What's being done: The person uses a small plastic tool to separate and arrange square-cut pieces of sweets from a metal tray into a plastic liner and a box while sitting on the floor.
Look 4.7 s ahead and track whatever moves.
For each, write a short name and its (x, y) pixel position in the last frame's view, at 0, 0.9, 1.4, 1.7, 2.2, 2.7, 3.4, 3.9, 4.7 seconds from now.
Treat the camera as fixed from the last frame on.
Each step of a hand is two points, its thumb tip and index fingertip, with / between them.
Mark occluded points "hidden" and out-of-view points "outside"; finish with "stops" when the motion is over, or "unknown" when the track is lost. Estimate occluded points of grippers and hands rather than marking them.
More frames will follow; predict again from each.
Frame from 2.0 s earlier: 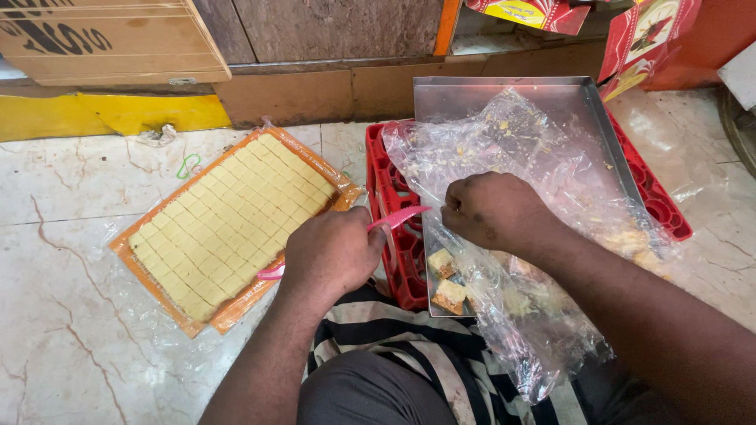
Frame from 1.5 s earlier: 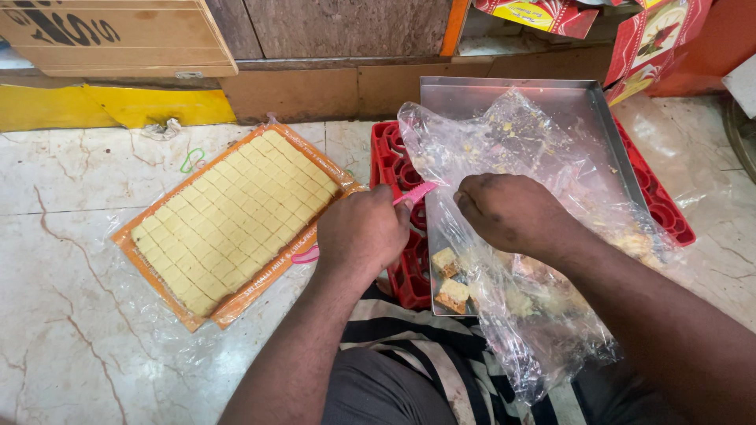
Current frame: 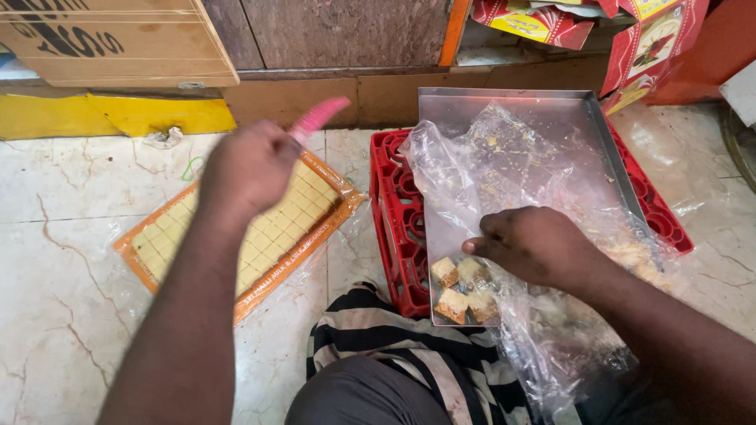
pink plastic knife: (287, 138) (404, 217) (295, 69) (338, 179) (400, 188) (395, 180) (349, 195) (383, 189) (121, 25)
clear plastic sheet: (514, 260) (506, 258) (527, 256) (519, 250) (510, 249) (510, 245) (503, 243) (501, 250) (514, 233)
left hand: (299, 143)/(287, 148) (438, 209)/(416, 219) (307, 70)/(291, 77) (373, 169)/(350, 180) (431, 179)/(412, 187) (418, 177)/(415, 175) (394, 197)/(368, 205) (416, 192)/(402, 192) (146, 35)/(131, 52)
right hand: (472, 242)/(497, 248) (453, 236)/(489, 217) (483, 248)/(506, 256) (474, 218)/(503, 232) (458, 225)/(482, 218) (453, 204)/(473, 218) (459, 204)/(490, 217) (429, 215)/(474, 173) (482, 219)/(504, 216)

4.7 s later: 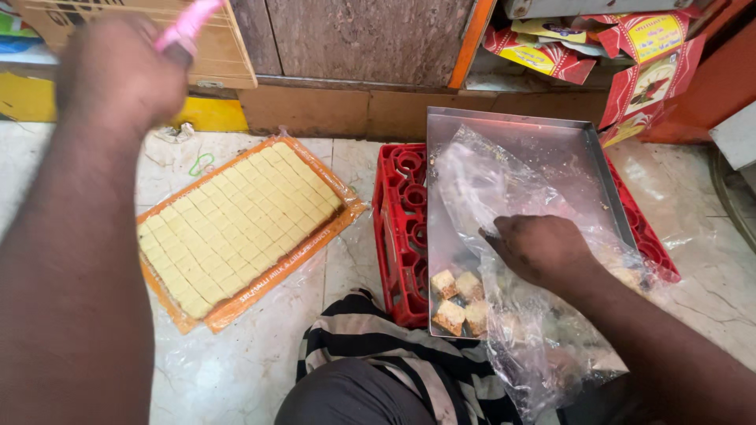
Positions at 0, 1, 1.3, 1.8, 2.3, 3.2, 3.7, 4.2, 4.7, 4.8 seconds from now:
pink plastic knife: (169, 42) (366, 189) (410, 177) (252, 95) (416, 137) (386, 153) (425, 217) (428, 192) (260, 278) (175, 328)
clear plastic sheet: (520, 260) (510, 261) (503, 260) (511, 259) (519, 260) (585, 180) (726, 176) outside (400, 161) (295, 198)
crumb-speckled clear plastic liner: (543, 230) (544, 230) (543, 230) (547, 233) (542, 235) (510, 218) (505, 216) (510, 226) (525, 200) (525, 200)
left hand: (190, 53)/(174, 66) (388, 187)/(386, 189) (407, 185)/(404, 182) (255, 92)/(254, 111) (449, 144)/(422, 127) (424, 154)/(389, 160) (467, 222)/(443, 208) (473, 205)/(458, 193) (264, 324)/(266, 266) (191, 362)/(188, 325)
right hand: (489, 245)/(510, 243) (467, 222)/(483, 209) (437, 228)/(463, 202) (465, 211)/(491, 207) (473, 199)/(494, 213) (653, 44)/(627, 80) unknown

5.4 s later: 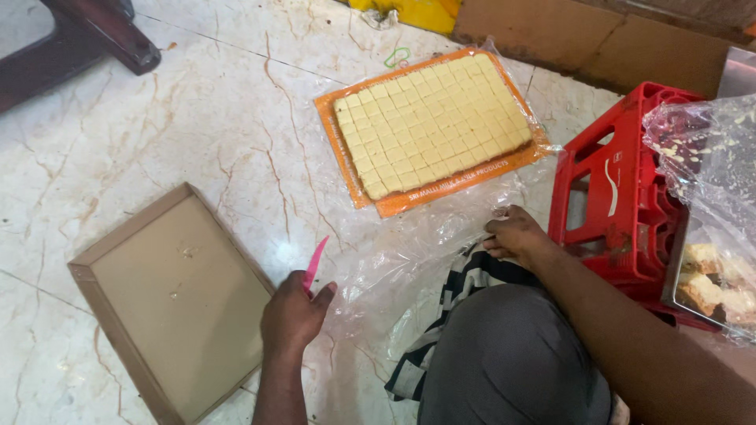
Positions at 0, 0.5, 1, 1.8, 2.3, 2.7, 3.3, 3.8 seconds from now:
pink plastic knife: (307, 283) (383, 275) (395, 265) (413, 249) stops
clear plastic sheet: (408, 260) (413, 262) (424, 250) (440, 229) stops
crumb-speckled clear plastic liner: (721, 189) (721, 189) (699, 250) outside (744, 238) (738, 243) (712, 279) (729, 273)
left hand: (332, 285)/(308, 280) (434, 272)/(414, 244) (645, 140)/(614, 149) outside outside outside/(716, 254) (737, 276)/(673, 258) (733, 282)/(700, 242)
right hand: (485, 222)/(494, 211) (599, 318)/(595, 276) outside outside outside outside outside outside

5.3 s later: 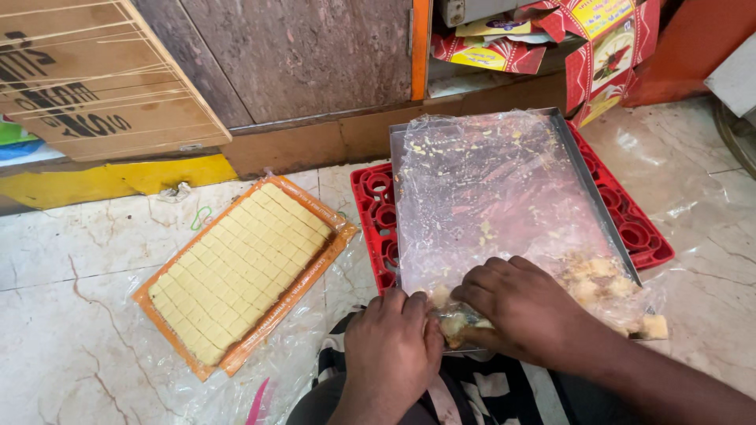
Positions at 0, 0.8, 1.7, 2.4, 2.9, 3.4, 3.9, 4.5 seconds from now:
crumb-speckled clear plastic liner: (502, 224) (511, 223) (503, 227) (505, 228) (511, 233) (511, 230) (515, 229) (517, 219)
left hand: (433, 323)/(421, 306) (446, 266)/(422, 250) (451, 274)/(426, 268) (423, 277)/(406, 256) (435, 281)/(409, 263) (444, 291)/(425, 272) (443, 292)/(425, 280) (439, 306)/(438, 281)
right hand: (471, 332)/(461, 296) (471, 318)/(470, 297) (435, 149)/(428, 144) (424, 187)/(407, 185) (435, 241)/(412, 239) (434, 223)/(427, 219) (469, 204)/(452, 181) (633, 277)/(627, 265)

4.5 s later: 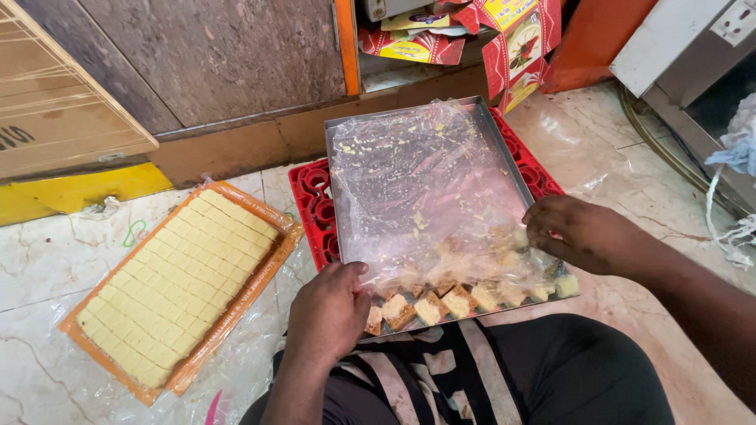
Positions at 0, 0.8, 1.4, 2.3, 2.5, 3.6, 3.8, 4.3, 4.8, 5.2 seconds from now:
crumb-speckled clear plastic liner: (431, 201) (433, 197) (433, 200) (440, 210) (446, 211) (439, 207) (440, 206) (442, 213) (446, 213) (449, 218)
left hand: (364, 292)/(362, 268) (358, 278)/(357, 271) (382, 180)/(366, 166) (384, 140)/(359, 133) (382, 139)/(356, 133) (338, 158)/(329, 151) (355, 164)/(346, 150) (366, 158)/(360, 151) (358, 121)/(359, 118) (363, 129)/(357, 120)
right hand: (535, 242)/(531, 233) (537, 227)/(534, 219) (454, 155)/(450, 129) (435, 130)/(438, 114) (430, 134)/(424, 115) (384, 153)/(376, 133) (405, 124)/(401, 116) (456, 114)/(460, 105) (460, 104)/(460, 97) (464, 106)/(463, 104)

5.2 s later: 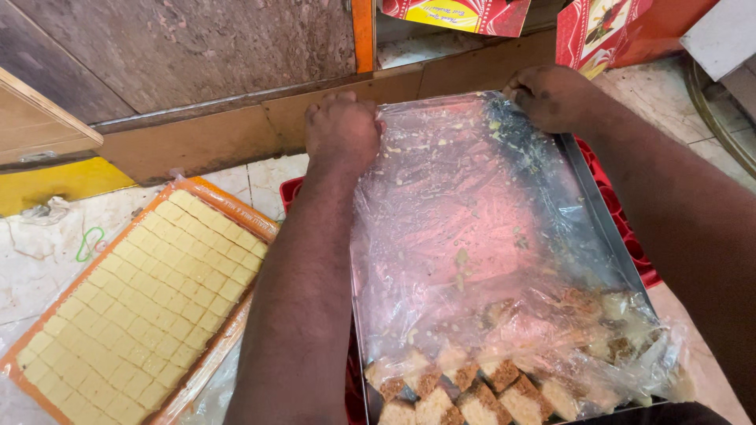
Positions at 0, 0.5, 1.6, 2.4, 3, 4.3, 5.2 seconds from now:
left hand: (381, 127)/(372, 114) (367, 117)/(356, 108) (384, 135)/(383, 126) (326, 229)/(323, 211) (354, 274)/(358, 254) (283, 360)/(265, 358) (266, 410)/(264, 406)
right hand: (515, 97)/(512, 93) (523, 99)/(517, 97) (484, 121)/(468, 109) (387, 271)/(372, 223) (580, 253)/(576, 227) outside (287, 340)/(282, 318)

